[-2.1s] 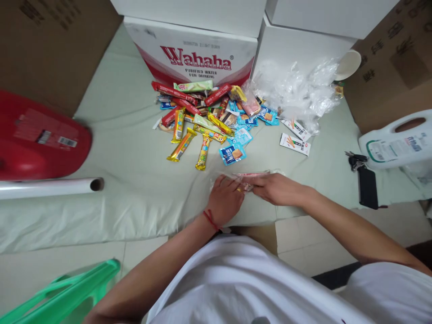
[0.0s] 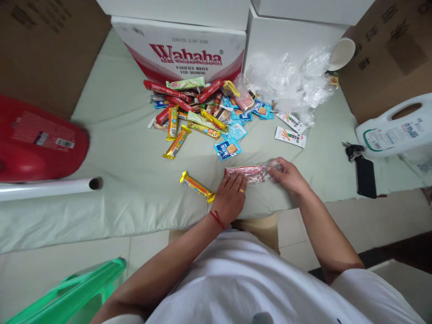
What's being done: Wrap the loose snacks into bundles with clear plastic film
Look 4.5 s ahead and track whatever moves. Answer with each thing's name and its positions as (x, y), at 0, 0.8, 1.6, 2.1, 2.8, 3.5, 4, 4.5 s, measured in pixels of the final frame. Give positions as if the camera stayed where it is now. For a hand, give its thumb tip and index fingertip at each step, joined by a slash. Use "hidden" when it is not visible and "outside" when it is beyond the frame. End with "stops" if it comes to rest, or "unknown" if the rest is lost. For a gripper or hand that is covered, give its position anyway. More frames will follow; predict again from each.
film-wrapped red and green snack bundle: (247, 174) (243, 174) (255, 177) (277, 167) hidden hidden hidden hidden
clear plastic film sheet: hidden hidden hidden hidden hidden hidden (285, 109) (278, 122)
left hand: (241, 191)/(248, 177) (241, 194)/(248, 176) (253, 179)/(257, 172) (250, 184)/(254, 184) (190, 212)/(195, 196) unknown
right hand: (267, 168)/(271, 169) (244, 191)/(242, 177) (261, 184)/(252, 172) (277, 171)/(277, 165) unknown

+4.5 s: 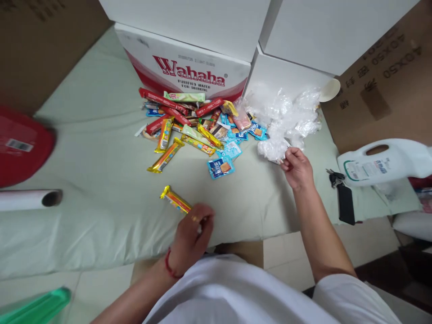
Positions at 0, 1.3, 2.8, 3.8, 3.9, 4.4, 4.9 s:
clear plastic film sheet: (275, 148) (244, 210) (244, 199) (240, 219) (240, 220) (240, 220) (240, 217)
left hand: (211, 216)/(215, 218) (231, 206)/(225, 216) (220, 207)/(213, 205) (246, 214)/(240, 216) (240, 213)/(237, 218) (236, 214)/(231, 218) (246, 222)/(243, 226)
right hand: (284, 153)/(288, 154) (263, 197)/(261, 200) (259, 202)/(260, 202) (252, 229)/(240, 227) (253, 228)/(240, 226) (258, 227)/(244, 224) (242, 222)/(240, 214)

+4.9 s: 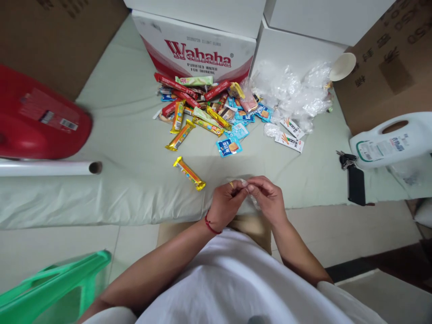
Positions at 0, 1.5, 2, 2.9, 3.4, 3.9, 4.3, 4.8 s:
left hand: (251, 188)/(249, 194) (224, 191)/(219, 195) (212, 201)/(208, 206) (260, 208)/(256, 195) (246, 194)/(249, 194) (242, 184)/(241, 187) (249, 195)/(248, 188) (232, 176)/(229, 177)
right hand: (248, 188)/(245, 182) (273, 167)/(274, 168) (266, 150)/(269, 149) (278, 172)/(285, 178) (282, 158)/(284, 163) (270, 180)/(271, 184) (253, 183)/(256, 188) (256, 184)/(259, 186)

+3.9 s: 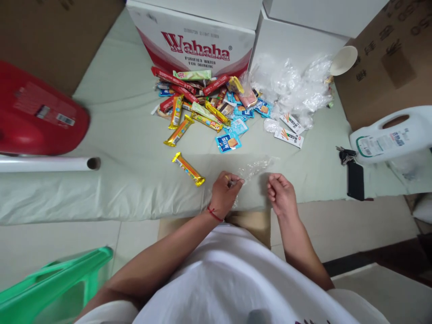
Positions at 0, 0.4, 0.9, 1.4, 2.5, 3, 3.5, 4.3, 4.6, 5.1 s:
clear plastic film sheet: (251, 176) (248, 176) (242, 178) (243, 172) (252, 177) (258, 167) (248, 172) (248, 172) (250, 175) (250, 167)
left hand: (242, 180)/(240, 183) (249, 190)/(247, 183) (231, 171)/(228, 173) (211, 162)/(204, 163) (219, 193)/(218, 197) (253, 205)/(250, 192) (217, 174)/(211, 184) (231, 170)/(226, 156) (230, 174)/(223, 157) (227, 178)/(225, 164)
right hand: (269, 174)/(270, 179) (252, 178)/(256, 183) (256, 178)/(259, 181) (278, 176)/(280, 176) (269, 142)/(272, 146) (257, 137)/(262, 142) (262, 141)/(264, 143) (265, 138)/(268, 135) (276, 176)/(279, 165) (206, 163)/(195, 166)

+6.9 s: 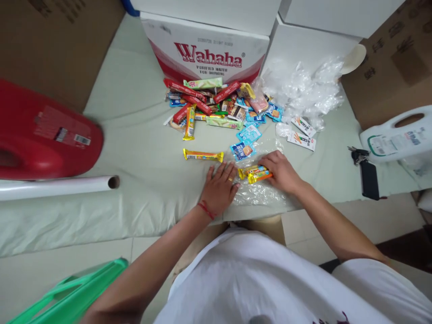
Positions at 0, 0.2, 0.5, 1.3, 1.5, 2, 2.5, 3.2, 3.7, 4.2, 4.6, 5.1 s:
clear plastic film sheet: (259, 189) (261, 193) (263, 195) (257, 197) (256, 196) (260, 195) (264, 186) (262, 181) (255, 180) (256, 178) (254, 176) (253, 175)
yellow and orange snack bar: (260, 176) (257, 182) stops
yellow and orange snack bar: (203, 156) (203, 156) (203, 156) (200, 156) (209, 146) (256, 182) stops
left hand: (238, 184)/(238, 168) (237, 185)/(235, 166) (237, 185)/(235, 168) (235, 182)/(235, 168) (235, 182)/(235, 168) (233, 181)/(233, 166) (226, 195)/(234, 185) (230, 206)/(228, 188) (237, 210)/(235, 191) (226, 194)/(228, 197) (221, 186)/(224, 191) (217, 184)/(216, 191)
right hand: (262, 174)/(255, 165) (258, 185)/(252, 165) (257, 189)/(250, 168) (207, 153)/(204, 154) (221, 150)/(214, 146) (262, 183)/(255, 172) (292, 212)/(292, 195) (295, 169)/(289, 168) (280, 157)/(278, 159) (280, 156)/(279, 158) (278, 154)/(280, 160) (276, 159)/(283, 165)

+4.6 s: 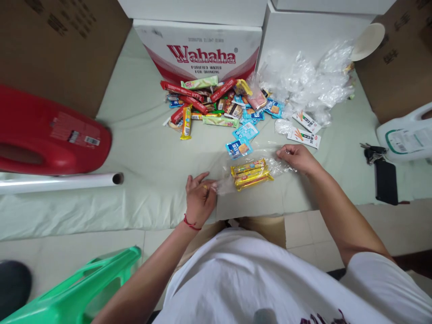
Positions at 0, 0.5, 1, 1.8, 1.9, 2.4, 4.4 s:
yellow and orange snack bar: (252, 179) (252, 179) (252, 179) (241, 182) (241, 183) (241, 181) (244, 181)
yellow and orange snack bar: (254, 183) (254, 183) (254, 183) (243, 187) (243, 187) (244, 185) (246, 185)
yellow snack bar: (250, 173) (250, 173) (250, 173) (240, 174) (240, 175) (240, 174) (245, 175)
left hand: (214, 184)/(218, 190) (211, 182)/(210, 189) (210, 182)/(211, 187) (228, 170)/(215, 160) (215, 163)/(214, 165) (232, 193)/(237, 183) (193, 163)/(191, 157)
right hand: (274, 152)/(278, 159) (274, 158)/(282, 164) (285, 158)/(279, 153) (241, 189)/(235, 174) (241, 189)/(235, 174) (242, 188)/(235, 174) (253, 187)/(241, 185)

